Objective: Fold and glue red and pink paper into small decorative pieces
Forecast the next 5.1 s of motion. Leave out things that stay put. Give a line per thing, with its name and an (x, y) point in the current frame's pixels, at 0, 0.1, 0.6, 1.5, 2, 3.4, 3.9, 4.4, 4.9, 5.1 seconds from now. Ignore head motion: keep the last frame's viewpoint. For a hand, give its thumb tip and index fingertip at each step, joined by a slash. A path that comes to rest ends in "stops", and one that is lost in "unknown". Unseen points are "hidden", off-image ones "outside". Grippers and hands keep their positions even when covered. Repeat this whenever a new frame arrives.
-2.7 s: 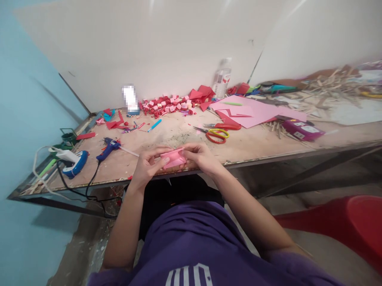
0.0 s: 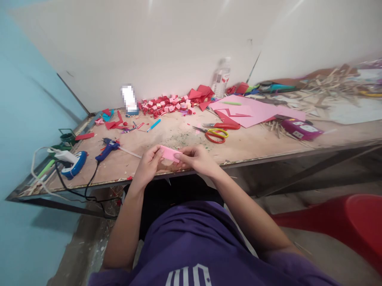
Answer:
small folded pink paper: (171, 154) (170, 154) (175, 158) (180, 161) (177, 163) (170, 153) (171, 153) (170, 157) (174, 151) (171, 150)
left hand: (166, 147)/(167, 154) (165, 147)/(166, 155) (169, 153)/(171, 159) (174, 157)/(176, 160) (173, 156)/(172, 158) (171, 155)/(170, 161) (168, 152)/(168, 163) (167, 150)/(166, 160) (174, 158)/(172, 153) (172, 155)/(170, 152)
right hand: (173, 156)/(174, 161) (172, 156)/(175, 162) (174, 155)/(176, 163) (176, 153)/(175, 155) (173, 158)/(171, 162) (171, 160)/(174, 166) (173, 158)/(174, 166) (172, 158)/(176, 167) (175, 150)/(175, 151) (174, 153)/(172, 151)

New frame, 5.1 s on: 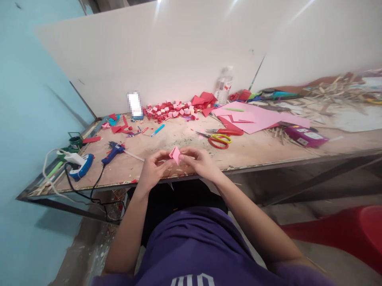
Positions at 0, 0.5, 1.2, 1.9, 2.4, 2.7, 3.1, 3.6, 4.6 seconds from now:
small folded pink paper: (175, 155) (175, 155) (178, 157) (178, 160) (177, 162) (179, 162) (174, 159) (176, 158) (183, 167)
left hand: (176, 160)/(174, 157) (172, 155)/(172, 156) (175, 158)/(173, 157) (168, 155)/(172, 154) (176, 159)/(172, 157) (178, 165)/(174, 161) (172, 158)/(171, 150) (174, 157)/(172, 148) (178, 161)/(177, 166)
right hand: (178, 157)/(175, 156) (177, 161)/(171, 158) (179, 157)/(182, 162) (184, 157)/(178, 154) (181, 160)/(175, 157) (184, 162)/(176, 158) (179, 167)/(171, 152) (178, 159)/(177, 163) (177, 161)/(179, 167)

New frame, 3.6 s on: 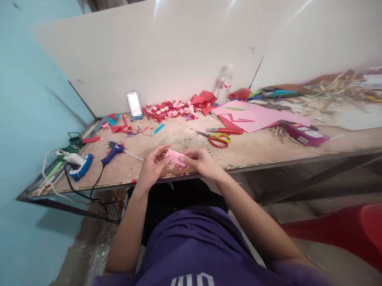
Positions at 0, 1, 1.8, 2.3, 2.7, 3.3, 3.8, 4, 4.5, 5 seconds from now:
small folded pink paper: (176, 157) (183, 166) (183, 166) (182, 169) (183, 173) (182, 172) (178, 167) (174, 162) (176, 163) (178, 166)
left hand: (173, 156)/(172, 148) (178, 161)/(177, 166) (177, 160)/(177, 162) (175, 159)/(177, 162) (177, 167)/(178, 168) (175, 165)/(176, 168) (175, 160)/(173, 164) (169, 155)/(168, 159) (171, 154)/(170, 162) (177, 159)/(174, 165)
right hand: (178, 158)/(176, 162) (176, 160)/(178, 166) (178, 159)/(177, 162) (177, 165)/(177, 168) (178, 170)/(177, 173) (176, 169)/(177, 174) (176, 164)/(179, 172) (177, 162)/(178, 169) (177, 160)/(180, 169) (176, 162)/(177, 167)

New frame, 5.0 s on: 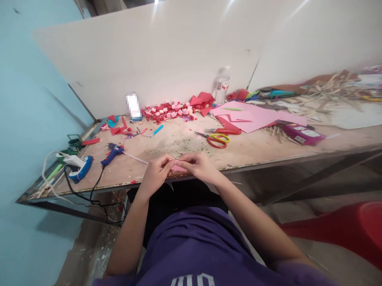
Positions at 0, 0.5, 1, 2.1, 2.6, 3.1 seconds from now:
small folded pink paper: (177, 167) (178, 163) (177, 160) (174, 157) (174, 161) (176, 159)
right hand: (175, 163)/(176, 168) (178, 160)/(179, 166) (176, 161)/(179, 167) (178, 156)/(180, 167) (175, 162)/(171, 156) (179, 159)/(174, 154)

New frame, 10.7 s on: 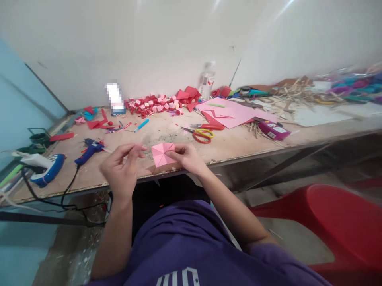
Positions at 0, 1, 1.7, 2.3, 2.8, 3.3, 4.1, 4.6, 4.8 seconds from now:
small folded pink paper: (164, 154) (160, 152) (164, 154) (158, 147) (157, 146) (157, 150) stops
left hand: (138, 146)/(139, 149) (162, 152)/(158, 153) (159, 163)/(162, 162) (151, 155)/(153, 158) (150, 154)/(152, 154) (150, 155)/(151, 158) (154, 155)/(156, 153) stops
right hand: (165, 152)/(168, 158) (161, 158)/(163, 157) (165, 150)/(164, 153) (169, 145)/(165, 133) (163, 158)/(160, 152) (163, 155)/(162, 155) (162, 155)/(162, 145) (160, 155)/(161, 157) (161, 155)/(162, 150)

